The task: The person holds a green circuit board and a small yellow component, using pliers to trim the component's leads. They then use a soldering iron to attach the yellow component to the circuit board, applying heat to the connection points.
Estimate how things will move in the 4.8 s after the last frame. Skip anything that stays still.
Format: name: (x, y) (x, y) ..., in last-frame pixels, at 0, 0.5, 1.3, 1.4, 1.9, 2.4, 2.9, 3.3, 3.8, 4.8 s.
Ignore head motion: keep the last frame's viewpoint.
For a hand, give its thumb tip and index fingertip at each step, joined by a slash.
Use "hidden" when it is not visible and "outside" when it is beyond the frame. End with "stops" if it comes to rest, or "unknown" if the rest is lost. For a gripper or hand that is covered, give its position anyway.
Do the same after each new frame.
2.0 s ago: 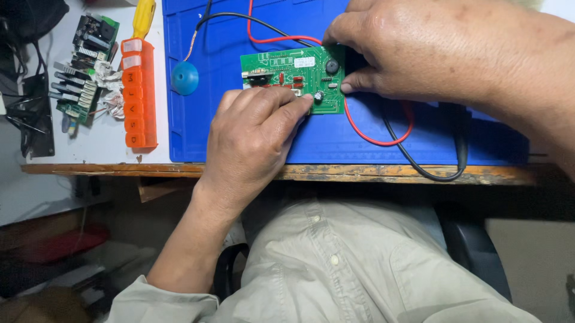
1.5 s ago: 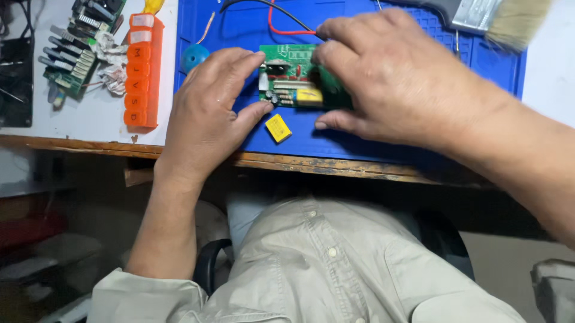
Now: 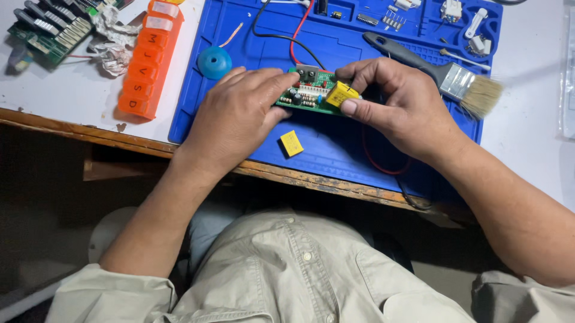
green circuit board with digit display: (314, 92) (321, 84) (320, 91) (317, 93) (318, 95) (322, 99) stops
yellow box capacitor: (341, 96) (352, 92) (340, 105) (338, 104) (340, 105) (338, 111) (341, 115) stops
left hand: (286, 121)/(296, 80) (336, 50)/(332, 29) (329, 60)/(344, 37) (326, 58)/(343, 39) (332, 60)/(346, 38) (335, 61)/(348, 37) (342, 68)/(355, 39) (346, 67)/(358, 42) (341, 64)/(357, 42) (344, 60)/(363, 45)
right hand: (346, 112)/(357, 99) (358, 106)/(357, 102) (350, 112)/(348, 107) (349, 112)/(347, 107) (347, 114)/(348, 107) (345, 119)/(350, 110) (345, 126)/(352, 111) (349, 126)/(353, 115) (348, 124)/(354, 114) (342, 129)/(350, 120)

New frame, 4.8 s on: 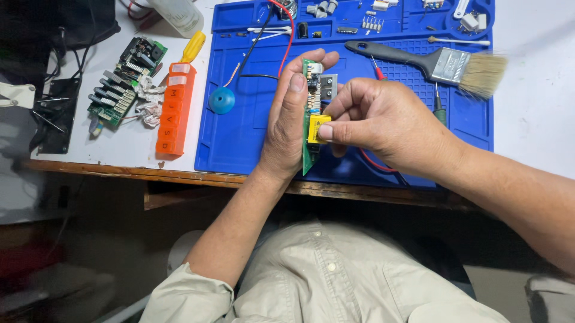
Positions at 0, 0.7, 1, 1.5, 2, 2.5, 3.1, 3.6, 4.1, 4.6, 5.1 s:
green circuit board with digit display: (312, 115) (306, 97) (316, 101) (307, 76) (290, 102) stops
yellow box capacitor: (319, 128) (328, 110) (326, 114) (342, 79) (334, 101) (338, 102) (288, 205) (276, 265) (286, 260) (292, 254) (315, 256)
left hand: (297, 82)/(324, 62) (301, 68)/(295, 47) (316, 68)/(323, 54) (318, 73)/(298, 43) (329, 104)/(328, 104) (333, 98)/(327, 114) (296, 216)/(293, 191) (284, 271)/(283, 258) (296, 265)/(292, 256) (299, 261)/(296, 247) (319, 267)/(320, 253)
right hand: (322, 138)/(330, 129) (332, 116)/(337, 109) (330, 120)/(332, 112) (349, 87)/(352, 75) (338, 94)/(342, 90) (345, 93)/(347, 98) outside (483, 185)/(506, 170) (497, 225)/(497, 224) (509, 198)/(506, 201) (430, 282)/(416, 279)

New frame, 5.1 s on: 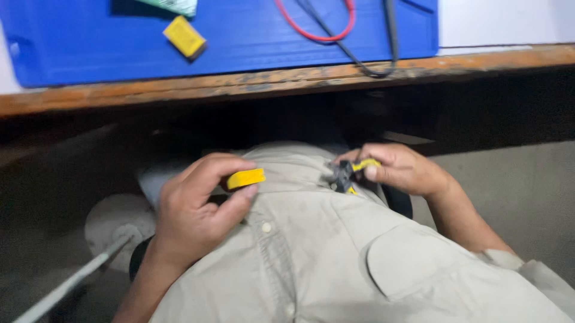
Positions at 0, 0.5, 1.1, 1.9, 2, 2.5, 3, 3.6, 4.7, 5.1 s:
yellow box capacitor: (245, 179) (218, 177) (211, 174) (215, 173) (215, 173) (216, 178) (221, 179) (212, 184) (191, 173) (206, 171)
yellow and black pliers: (347, 175) (349, 184) (345, 161) (259, 172) (258, 174) (264, 170) (266, 165) (266, 167) (275, 154) (262, 159)
left hand: (253, 190)/(251, 174) (230, 191)/(224, 177) (224, 188)/(217, 194) (227, 192)/(224, 173) (227, 191)/(224, 172) (228, 195)/(222, 175) (233, 194)/(233, 172) (212, 193)/(208, 181) (206, 192)/(198, 159) (225, 193)/(213, 159)
right hand: (369, 178)/(354, 179) (387, 187)/(364, 186) (367, 192)/(324, 166) (261, 172)/(244, 151) (258, 175)/(242, 153) (270, 164)/(247, 153) (272, 155)/(250, 146) (271, 164)/(248, 150) (286, 167)/(257, 136) (240, 183)/(234, 149)

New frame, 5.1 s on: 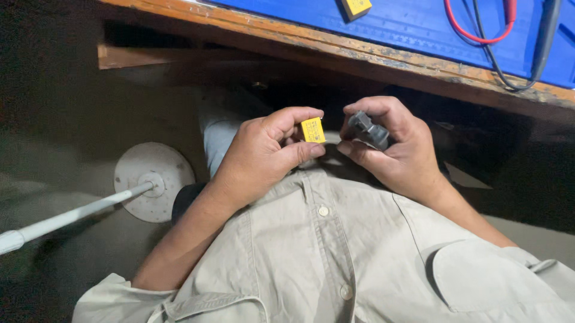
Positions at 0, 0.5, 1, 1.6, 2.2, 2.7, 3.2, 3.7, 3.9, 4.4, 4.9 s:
yellow box capacitor: (313, 130) (308, 129) (313, 137) (301, 137) (308, 131) (327, 45) outside outside outside outside outside
yellow and black pliers: (374, 134) (376, 129) (355, 149) (377, 147) (555, 71) outside outside outside outside outside outside
left hand: (322, 156)/(322, 122) (320, 152)/(319, 122) (321, 157)/(323, 124) (307, 154)/(311, 126) (315, 151)/(314, 116) (344, 71)/(337, 22) (326, 24)/outside (328, 9)/outside (313, 11)/outside (319, 9)/outside (326, 12)/outside
right hand: (340, 151)/(352, 116) (356, 142)/(355, 114) (349, 162)/(347, 129) (373, 160)/(369, 132) (507, 94)/(564, 30) (558, 6)/outside (563, 9)/outside (570, 24)/outside outside (446, 166)/(444, 167) (454, 138)/(451, 142)

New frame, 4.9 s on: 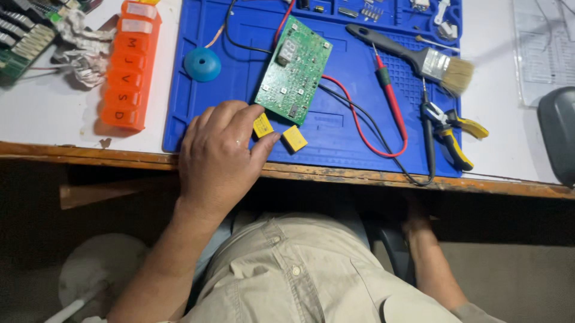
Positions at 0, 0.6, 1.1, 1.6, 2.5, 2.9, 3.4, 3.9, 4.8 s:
green circuit board with digit display: (294, 70) (294, 70) (294, 70) (294, 70) (294, 70) (294, 70) (294, 70) (298, 71) (329, 49)
yellow box capacitor: (262, 126) (261, 130) (269, 135) (293, 142) (298, 144) (297, 141) (346, 109) (352, 57) (386, 74)
left hand: (277, 141)/(261, 116) (269, 148)/(263, 119) (275, 154)/(269, 121) (294, 160)/(295, 131) (297, 160)/(301, 133) (301, 157)/(297, 130) (338, 139)/(336, 119) (302, 74)/(298, 15) (325, 32)/(312, 33)
right hand: (398, 191)/(397, 193) (399, 192)/(399, 168) (380, 215)/(367, 202) (310, 161)/(304, 132) (312, 158)/(309, 138) (314, 161)/(312, 125) (347, 133)/(354, 101) (355, 84)/(355, 45) (394, 95)/(395, 72)

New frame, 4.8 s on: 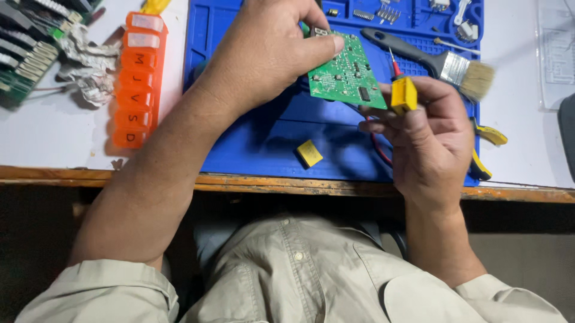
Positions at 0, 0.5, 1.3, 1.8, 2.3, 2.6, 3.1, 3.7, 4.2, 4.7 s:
green circuit board with digit display: (343, 68) (359, 58) (348, 81) (357, 82) (358, 79) (360, 80) (367, 78) stops
yellow box capacitor: (403, 94) (412, 54) (411, 71) (365, 88) (366, 89) (363, 90) (366, 92) (365, 95) stops
left hand: (340, 51)/(325, 50) (353, 73)/(384, 87) (364, 60)/(385, 81) (366, 57)/(380, 81) (364, 54)/(381, 67) (369, 66)/(382, 74) (369, 69)/(387, 53) (368, 72)/(386, 54) (370, 73)/(387, 55) (375, 77)/(386, 50)
right hand: (413, 119)/(412, 91) (410, 77)/(422, 40) (397, 97)/(422, 64) (355, 112)/(379, 91) (358, 114)/(382, 91) (353, 115)/(381, 94) (357, 117)/(385, 93) (356, 120)/(386, 96) stops

